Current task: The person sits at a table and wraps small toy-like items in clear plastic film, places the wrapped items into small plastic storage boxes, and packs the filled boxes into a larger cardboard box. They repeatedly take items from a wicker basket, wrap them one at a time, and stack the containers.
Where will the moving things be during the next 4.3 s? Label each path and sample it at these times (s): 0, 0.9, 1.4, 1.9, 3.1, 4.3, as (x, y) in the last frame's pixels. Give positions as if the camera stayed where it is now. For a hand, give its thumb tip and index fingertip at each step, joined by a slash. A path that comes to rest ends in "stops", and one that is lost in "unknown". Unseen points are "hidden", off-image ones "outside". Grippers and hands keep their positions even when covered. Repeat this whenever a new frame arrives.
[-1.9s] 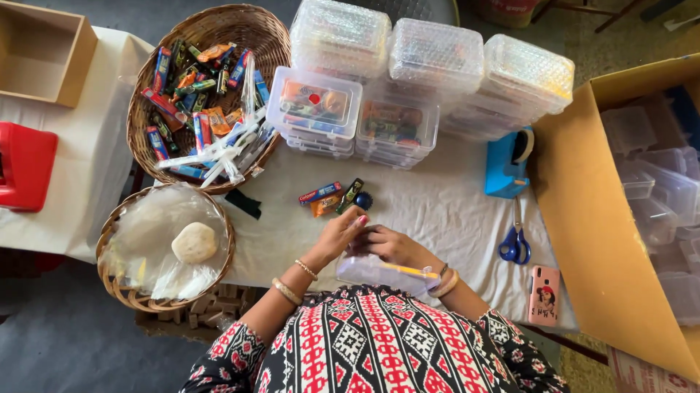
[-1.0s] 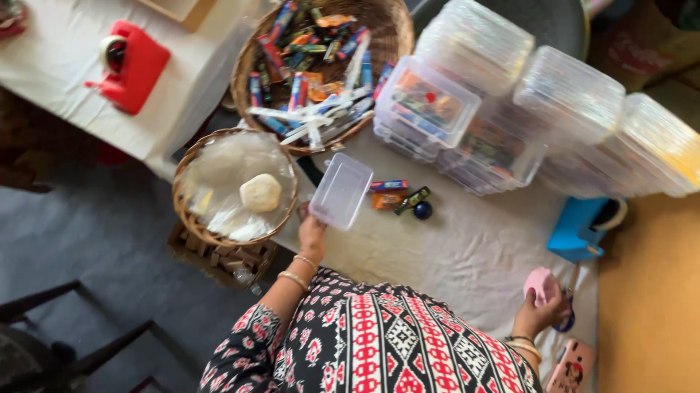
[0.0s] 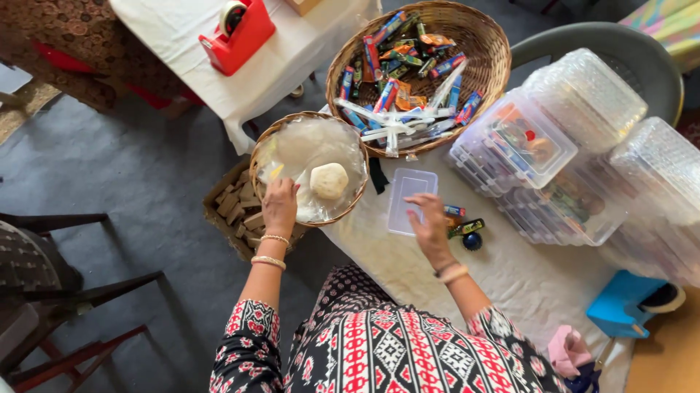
round cream-colored stone: (329, 181) (352, 168) (351, 169) (323, 180) (338, 192) (338, 192)
small clear plastic bag: hidden hidden hidden (300, 214) (485, 273) (493, 281)
left hand: (297, 187)/(291, 187) (275, 182)/(275, 184) (320, 195)/(302, 180) (273, 218)/(271, 208) (481, 268)/(483, 255) (473, 259)/(473, 257)
right hand: (407, 212)/(408, 200) (342, 175)/(355, 153) (346, 175)/(356, 153) (316, 200)/(329, 160) (491, 280)/(486, 280) (536, 288)/(523, 291)

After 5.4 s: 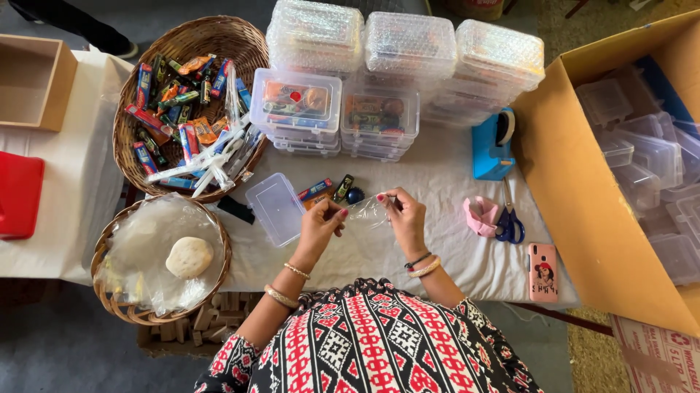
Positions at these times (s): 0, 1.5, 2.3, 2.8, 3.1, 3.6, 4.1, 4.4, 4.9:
small clear plastic bag: (365, 215) (349, 214) (337, 208) (344, 222) (346, 228) (350, 226) (357, 220) (360, 219) (354, 220)
left hand: (345, 212)/(341, 213) (312, 194)/(315, 196) (302, 191)/(301, 189) (312, 197)/(307, 198) (337, 208)/(329, 208) (349, 221)/(340, 210) (339, 224)/(330, 227) (345, 232)/(340, 223) (330, 234)/(332, 234)
right hand: (381, 195)/(383, 196) (391, 206)/(393, 205) (365, 239)/(360, 238) (383, 223)/(383, 221) (356, 213)/(355, 207) (356, 204)/(354, 202) (371, 190)/(373, 192) (371, 182)/(375, 184) (373, 209)/(372, 204)

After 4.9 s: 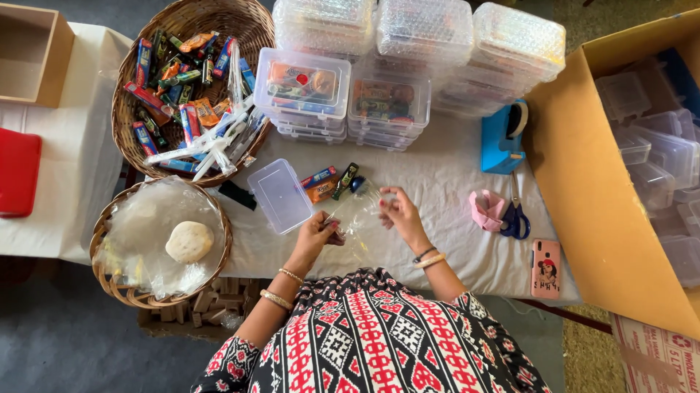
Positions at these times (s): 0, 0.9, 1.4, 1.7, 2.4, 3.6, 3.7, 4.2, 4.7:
empty clear plastic box: (280, 195) (281, 198) (428, 196) (463, 188) (455, 187) stops
small clear plastic bag: (361, 211) (349, 208) (364, 209) (364, 216) (292, 230) (307, 207) stops
red and blue toothpaste pack: (318, 177) (318, 177) (318, 177) (318, 177) (301, 175) (365, 189) (366, 199) (362, 209) (363, 218)
orange sachet: (322, 190) (322, 190) (322, 190) (322, 190) (307, 195) (362, 182) stops
black and green sachet: (345, 180) (345, 180) (345, 180) (345, 180) (339, 170) (394, 182) (391, 188) stops
small round dark blue jar: (358, 186) (358, 186) (358, 186) (358, 186) (351, 185) hidden hidden (399, 208) (399, 208)
left hand: (336, 224)/(337, 224) (276, 220)/(269, 223) (343, 226)/(334, 216) (335, 217)/(331, 200) (277, 253)/(283, 239) (331, 223)/(330, 218) stops
right hand: (381, 201)/(381, 195) (348, 210)/(355, 190) (436, 214)/(444, 198) (469, 200)/(478, 191) (313, 207)/(297, 183) (380, 203)/(379, 189) (379, 212)/(377, 198) (376, 223)/(372, 208) (377, 231)/(373, 217)

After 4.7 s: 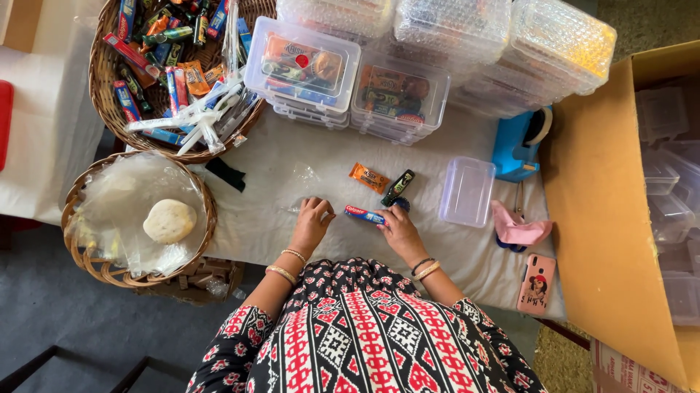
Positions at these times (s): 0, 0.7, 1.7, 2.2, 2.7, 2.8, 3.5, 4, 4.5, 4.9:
small clear plastic bag: (308, 192) (311, 193) (315, 194) (322, 193) (328, 195) (326, 194) (327, 190) (334, 194) (334, 198) (333, 200)
red and blue toothpaste pack: (365, 215) (371, 209) (374, 211) (363, 206) (364, 207) (365, 205) (376, 214) (353, 199) (344, 192) (344, 195)
left hand: (333, 216)/(330, 210) (336, 217)/(335, 212) (336, 221)/(337, 217) (340, 222)/(340, 217) (345, 223)/(345, 218) (344, 223)/(344, 219) (340, 216)/(340, 212) (348, 224)/(348, 220) (343, 221)/(343, 217) (342, 223)/(342, 219)
right hand: (377, 226)/(375, 211) (378, 218)/(378, 203) (387, 222)/(381, 206) (373, 218)/(367, 202) (367, 220)/(366, 204) (368, 217)/(368, 201) (381, 226)/(381, 210) (360, 208)/(370, 197) stops

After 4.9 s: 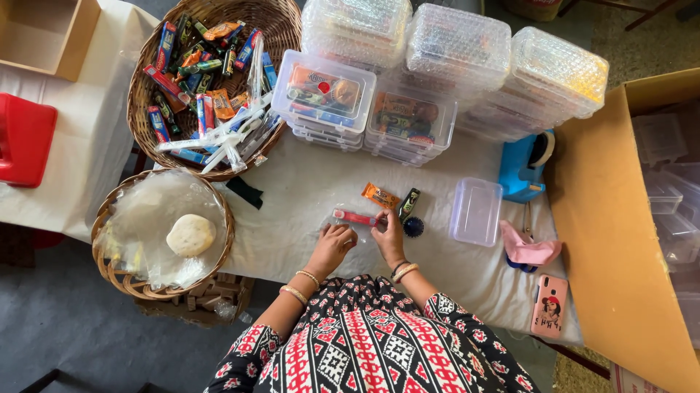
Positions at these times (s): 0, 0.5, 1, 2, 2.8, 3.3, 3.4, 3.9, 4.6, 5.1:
small clear plastic bag: (346, 222) (345, 221) (342, 223) (333, 208) (330, 203) (331, 202) (330, 203) (330, 207) (333, 204) (327, 206)
red and blue toothpaste pack: (357, 217) (354, 217) (348, 218) (347, 198) (342, 193) (335, 191) (335, 193) stops
black and green sachet: (408, 205) (408, 205) (408, 205) (408, 205) (408, 205) (408, 205) (408, 205) (408, 205) (411, 202) (372, 225)
left hand: (354, 244)/(354, 240) (354, 244)/(354, 240) (352, 241)/(350, 235) (341, 239)/(336, 215) (344, 236)/(339, 207) (343, 234)/(334, 206) (340, 229)/(331, 205) (333, 230)/(330, 203) (361, 226)/(357, 212) (352, 223)/(346, 221)
right hand: (370, 226)/(377, 216) (371, 224)/(377, 216) (367, 226)/(371, 210) (352, 209)/(364, 202) (355, 203)/(362, 200) (350, 203)/(359, 196) (351, 203)/(358, 190) (357, 200)/(360, 197) (405, 213)/(418, 202) (374, 231)/(376, 222)

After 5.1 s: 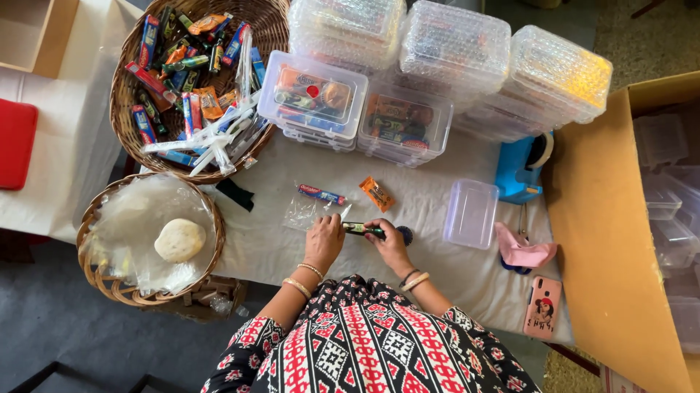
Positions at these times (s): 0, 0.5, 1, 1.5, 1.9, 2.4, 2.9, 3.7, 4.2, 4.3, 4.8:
orange sachet: (376, 194) (376, 194) (376, 194) (376, 194) (376, 194) (374, 189) (365, 219) (312, 225) (299, 223) stops
black and green sachet: (363, 229) (364, 214) (323, 209) (313, 208) stops
left hand: (342, 227)/(336, 224) (340, 226)/(335, 223) (342, 230)/(337, 226) (339, 232)/(336, 227) (340, 232)/(334, 231) (338, 233)/(334, 230) (339, 231)/(333, 229) (332, 246)/(332, 235) (330, 263)/(332, 242) (330, 265)/(332, 243) (325, 259)/(338, 241)
right hand: (365, 235)/(367, 226) (378, 213)/(380, 208) (346, 218)/(344, 209) (336, 213)/(344, 208) (337, 218)/(342, 216) (370, 203)/(372, 193) (372, 227)/(377, 219) (346, 226)/(341, 221) (341, 212)/(329, 217) (342, 210)/(323, 216) (391, 232)/(397, 217)

